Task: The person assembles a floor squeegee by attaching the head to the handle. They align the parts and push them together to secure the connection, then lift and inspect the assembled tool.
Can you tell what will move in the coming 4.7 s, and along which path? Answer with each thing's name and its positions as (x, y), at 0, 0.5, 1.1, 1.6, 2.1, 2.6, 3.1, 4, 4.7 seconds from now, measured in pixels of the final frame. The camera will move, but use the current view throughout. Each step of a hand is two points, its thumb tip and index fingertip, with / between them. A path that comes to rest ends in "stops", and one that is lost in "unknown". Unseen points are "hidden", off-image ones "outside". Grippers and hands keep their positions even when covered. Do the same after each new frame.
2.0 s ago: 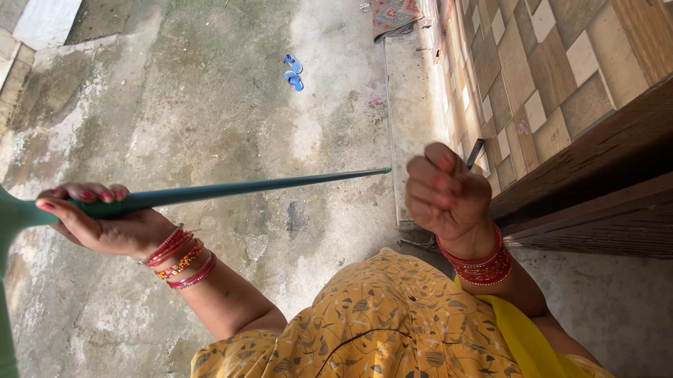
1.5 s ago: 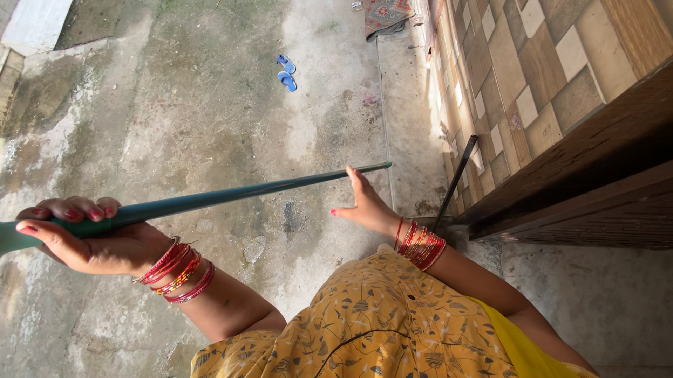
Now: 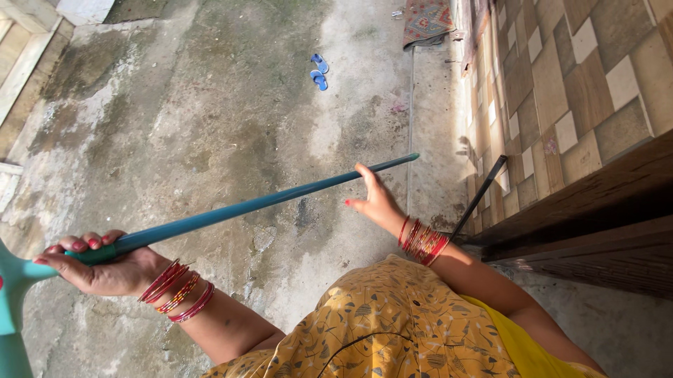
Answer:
teal floor squeegee with blue handle: (189, 224) (199, 241) (228, 179) (311, 149) (318, 142) (307, 152) (280, 140) (276, 186) (269, 187)
left hand: (39, 265)/(59, 251) outside/(27, 269) (74, 148)/(94, 139) (236, 135)/(265, 135) (233, 139)/(260, 137) (216, 115)/(248, 105) (289, 137)/(307, 127) (188, 156)/(222, 139) (185, 160)/(192, 145)
right hand: (346, 203)/(358, 164) (357, 221)/(365, 212) (385, 229)/(404, 229) (393, 229)/(409, 242) (395, 230)/(408, 242) (395, 233)/(409, 244) (396, 235)/(409, 246) (409, 258)/(422, 261) (404, 252)/(413, 255)

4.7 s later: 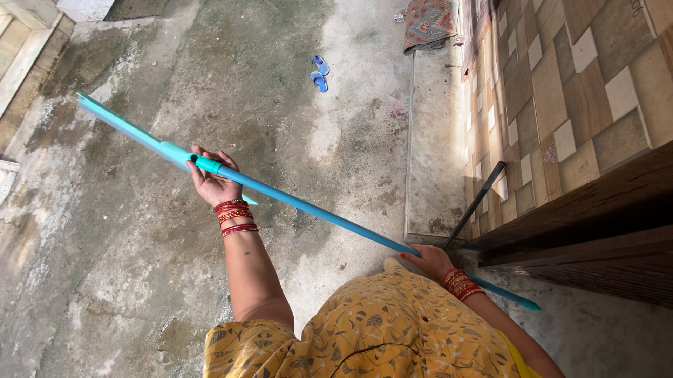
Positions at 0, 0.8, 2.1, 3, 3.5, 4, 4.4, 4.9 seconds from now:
teal floor squeegee with blue handle: (268, 190) (254, 181) (477, 91) (475, 86) (472, 99) stops
left hand: (183, 163)/(190, 147) (195, 157)/(190, 146) (511, 27)/(508, 15) outside outside/(505, 6) stops
right hand: (403, 255)/(411, 258) (387, 235)/(397, 237) (453, 142)/(461, 130) (451, 114)/(463, 109) stops

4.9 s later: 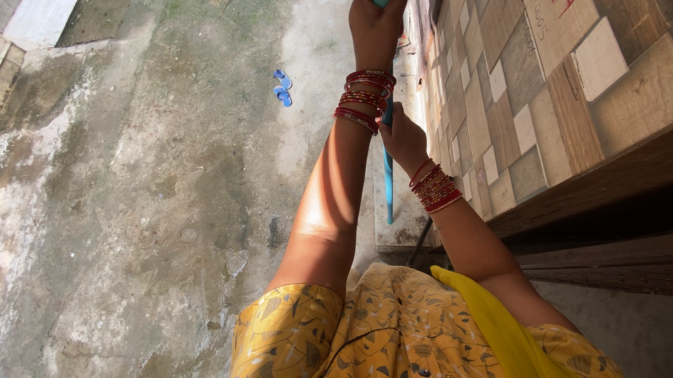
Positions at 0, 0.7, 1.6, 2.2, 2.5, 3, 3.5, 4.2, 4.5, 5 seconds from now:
teal floor squeegee with blue handle: (388, 109) (384, 117) (367, 13) (362, 15) (363, 17) (346, 4) stops
left hand: outside/(395, 15) outside/(393, 2) outside/(381, 10) (384, 7)/(380, 10) (387, 8)/(383, 8) outside stops
right hand: (380, 123)/(391, 113) (376, 128)/(385, 100) (301, 139)/(311, 133) (306, 147)/(320, 154) (309, 147)/(321, 156) (347, 88)/(328, 68) (332, 134)/(355, 145) (309, 157)/(337, 166) (312, 162)/(339, 172) (380, 40)/(360, 22)

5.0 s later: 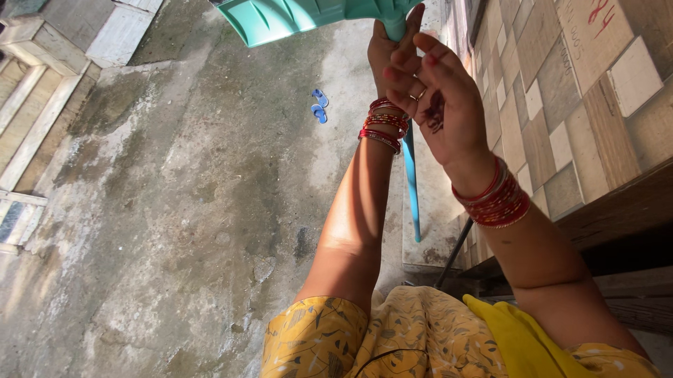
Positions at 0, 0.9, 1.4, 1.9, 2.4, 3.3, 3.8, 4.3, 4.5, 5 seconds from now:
teal floor squeegee with blue handle: (394, 26) (395, 26) (394, 23) (396, 19) (380, 21) (400, 19) (407, 20) (413, 110) (416, 105) (403, 79)
left hand: (417, 16)/(411, 16) (421, 13)/(414, 16) (418, 14)/(412, 15) (420, 4)/(412, 14) (403, 8)/(399, 6) (421, 8)/(417, 18) (428, 9)/(424, 18) (426, 24)/(421, 37) (416, 40)/(413, 49) (370, 26)/(372, 35)
right hand: (437, 58)/(416, 41) (391, 184)/(405, 182) (441, 115)/(429, 121) (492, 102)/(453, 139) (431, 137)/(427, 183) (381, 149)/(382, 129) (385, 148)/(388, 130) (394, 162)/(401, 143) (415, 193)/(419, 183) (453, 263)/(455, 259)

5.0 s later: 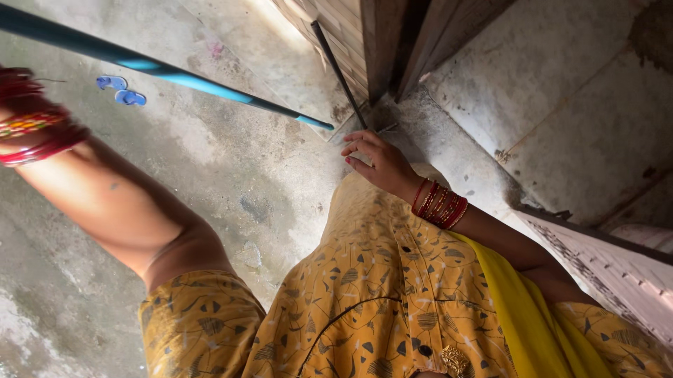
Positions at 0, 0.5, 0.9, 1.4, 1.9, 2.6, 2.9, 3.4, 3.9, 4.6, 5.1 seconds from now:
teal floor squeegee with blue handle: (131, 61) (189, 120) (298, 93) (379, 100) (465, 79) (507, 64) (451, 68) (476, 61) (498, 68) (500, 55) (500, 46)
right hand: (349, 163)/(348, 157) (344, 164)/(345, 131) (375, 159)/(381, 148) (413, 158)/(425, 130) (502, 61)/outside (567, 17)/outside (494, 60)/(480, 39) (550, 55)/(553, 38) (559, 63)/(572, 38) (531, 53)/(543, 42) (558, 142)/(545, 94)

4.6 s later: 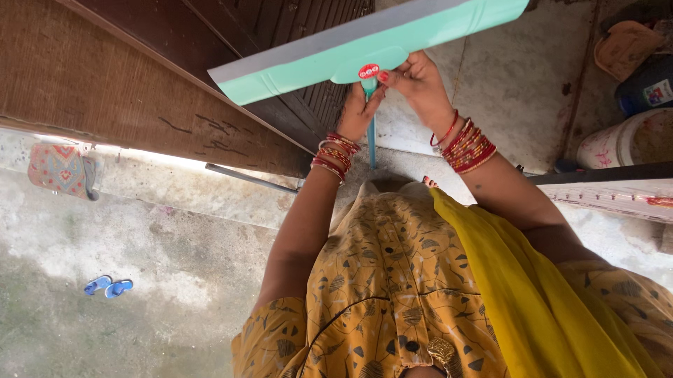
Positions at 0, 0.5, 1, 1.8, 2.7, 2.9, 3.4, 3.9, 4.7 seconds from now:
teal floor squeegee with blue handle: (369, 82) (368, 74) (378, 65) (414, 64) (358, 29) (340, 31) (345, 43) (354, 90) (322, 212)
left hand: (381, 91)/(372, 70) (377, 82)/(366, 58) (385, 77)/(376, 54) (414, 84)/(401, 69) (372, 55)/(350, 50) (358, 53)/(337, 52) (364, 64)/(344, 60) (369, 96)/(344, 92) (319, 185)/(319, 187)
right hand: (382, 74)/(386, 63) (422, 132)/(398, 103) (511, 183)/(495, 163) (394, 73)/(388, 64) (349, 42)/(343, 44) (334, 41)/(328, 44) (337, 51)/(335, 56) (351, 102)/(338, 94) (319, 140)/(311, 131)

